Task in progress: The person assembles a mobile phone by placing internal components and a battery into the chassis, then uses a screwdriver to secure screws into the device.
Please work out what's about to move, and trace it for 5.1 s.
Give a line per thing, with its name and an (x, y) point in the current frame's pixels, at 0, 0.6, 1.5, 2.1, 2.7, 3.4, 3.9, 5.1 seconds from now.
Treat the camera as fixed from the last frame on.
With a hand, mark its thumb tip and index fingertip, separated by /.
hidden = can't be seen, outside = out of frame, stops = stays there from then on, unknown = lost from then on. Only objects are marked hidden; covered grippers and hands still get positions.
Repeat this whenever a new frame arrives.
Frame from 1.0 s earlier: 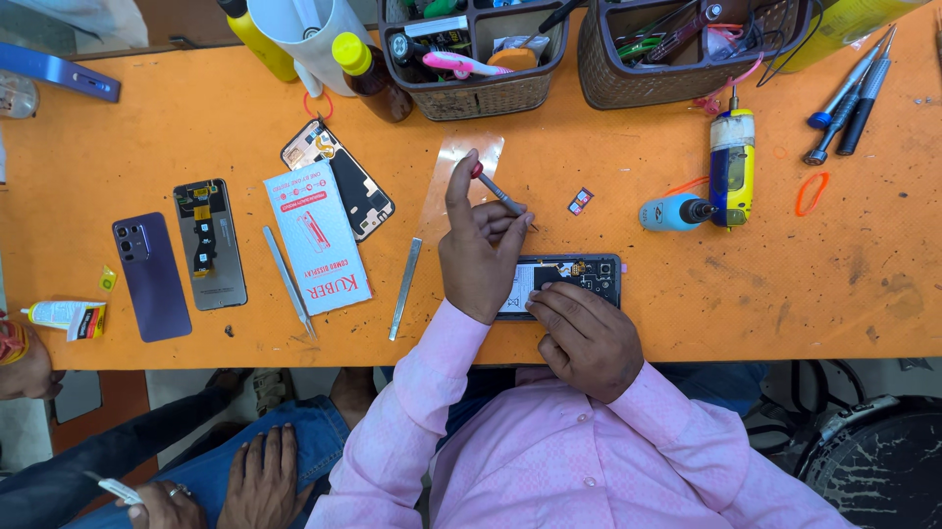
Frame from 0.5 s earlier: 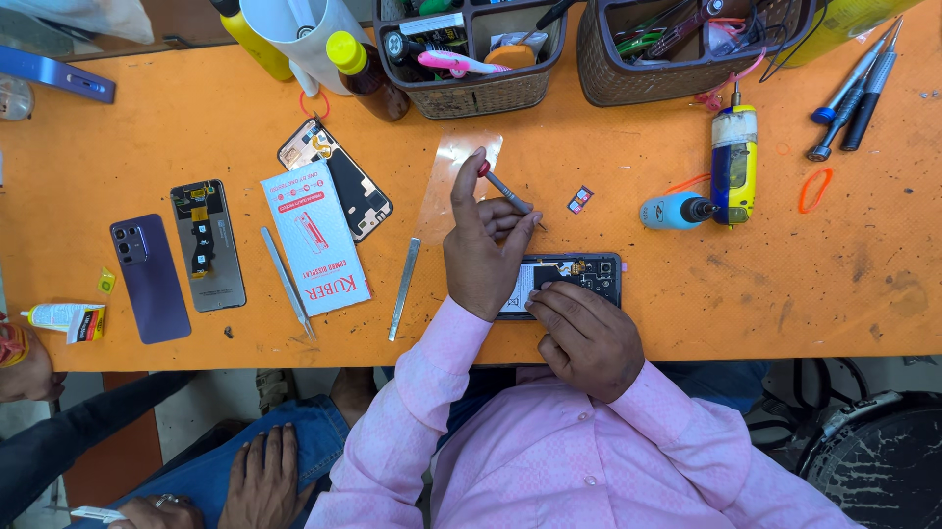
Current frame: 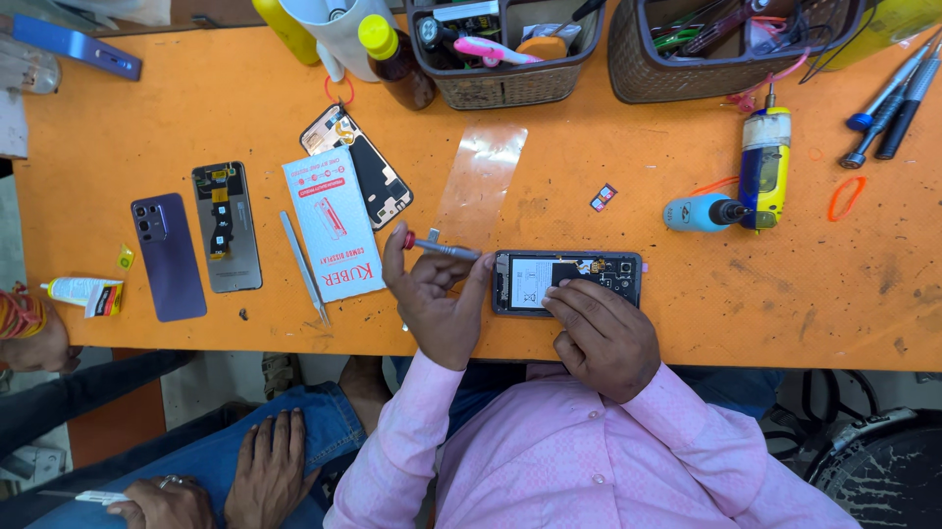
silver precision screwdriver with red cap: (447, 250) (447, 264) (483, 276) (483, 272) (496, 265) (501, 235) (504, 216) (493, 214)
left hand: (486, 261)/(407, 224) (481, 272)/(409, 241) (499, 281)/(485, 274) (502, 283)/(481, 270) (491, 284)/(479, 267) (487, 287)/(476, 273) (500, 227)/(487, 215) (509, 330)/(511, 305)

